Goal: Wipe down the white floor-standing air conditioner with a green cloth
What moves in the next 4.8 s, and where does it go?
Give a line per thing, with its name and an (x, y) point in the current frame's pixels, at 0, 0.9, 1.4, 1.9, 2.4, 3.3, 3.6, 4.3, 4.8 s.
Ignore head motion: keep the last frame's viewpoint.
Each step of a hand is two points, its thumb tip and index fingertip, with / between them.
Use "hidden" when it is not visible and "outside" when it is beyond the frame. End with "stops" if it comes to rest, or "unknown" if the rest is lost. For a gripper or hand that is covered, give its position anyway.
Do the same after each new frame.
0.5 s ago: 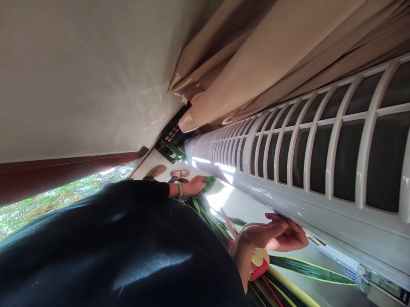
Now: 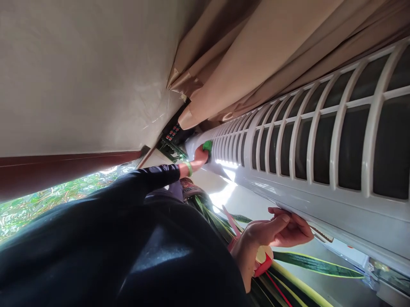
green and grey cleaning cloth: (218, 171) (244, 142) (266, 118) (305, 109) (363, 230) (258, 164) (261, 167) (273, 183) (296, 170)
right hand: (288, 214)/(288, 220) (244, 202)/(245, 194) (246, 208)/(244, 200) (246, 208)/(243, 198) (242, 208)/(238, 199) (227, 192)/(263, 171) (266, 183)/(261, 170) (319, 203)/(286, 182) (337, 199)/(324, 176)

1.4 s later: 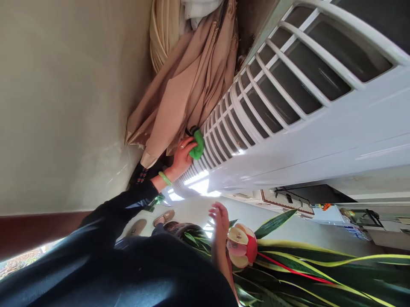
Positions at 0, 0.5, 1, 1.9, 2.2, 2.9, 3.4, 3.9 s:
green and grey cleaning cloth: (197, 144) (198, 136) (234, 173) (195, 167) (197, 168) (202, 172) (193, 158) outside
left hand: (193, 150)/(198, 148) (197, 141)/(207, 138) (226, 159)/(228, 168) (192, 155)/(191, 157) (194, 162)/(193, 163) (200, 181)/(199, 174) (190, 145)/(198, 131) unknown
right hand: (216, 207)/(215, 204) (214, 205)/(212, 202) (212, 208)/(209, 204) (186, 192)/(203, 171) (205, 176)/(203, 172) (216, 169)/(209, 170) (218, 165)/(218, 159) (330, 161)/(337, 151)

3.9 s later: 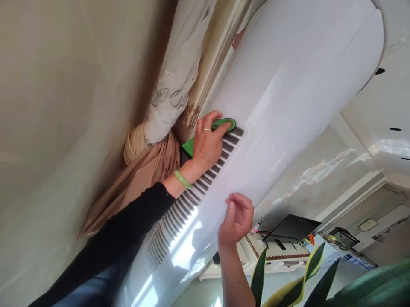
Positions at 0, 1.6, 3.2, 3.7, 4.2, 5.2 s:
green and grey cleaning cloth: (206, 135) hidden (196, 168) (181, 167) (165, 171) (157, 172)
right hand: (233, 202)/(232, 196) (226, 200)/(225, 191) (212, 156)/(211, 154) (186, 175)/(177, 157) (179, 172)/(191, 156) (162, 188)/(154, 176)

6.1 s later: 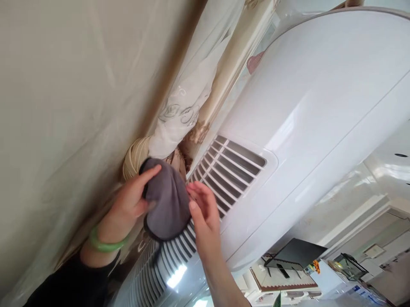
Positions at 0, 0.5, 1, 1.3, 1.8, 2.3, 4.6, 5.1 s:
green and grey cleaning cloth: (167, 200) (272, 147) (263, 141) (342, 60) (244, 85) (273, 102) hidden hidden
right hand: (193, 200)/(195, 186) (252, 231)/(253, 220) (246, 229)/(239, 224) (246, 230)/(239, 225) (246, 231)/(238, 228) (244, 232)/(236, 230) (257, 264)/(252, 261) (253, 270)/(249, 266)

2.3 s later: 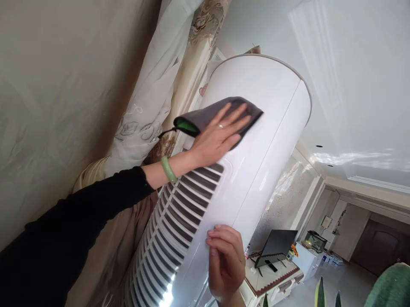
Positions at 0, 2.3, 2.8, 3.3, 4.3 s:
green and grey cleaning cloth: (219, 119) hidden hidden (238, 147) (194, 110)
right hand: (217, 245)/(207, 245) (232, 276)/(226, 275) (232, 284)/(226, 281) (226, 273)/(219, 270) (213, 251)/(203, 251)

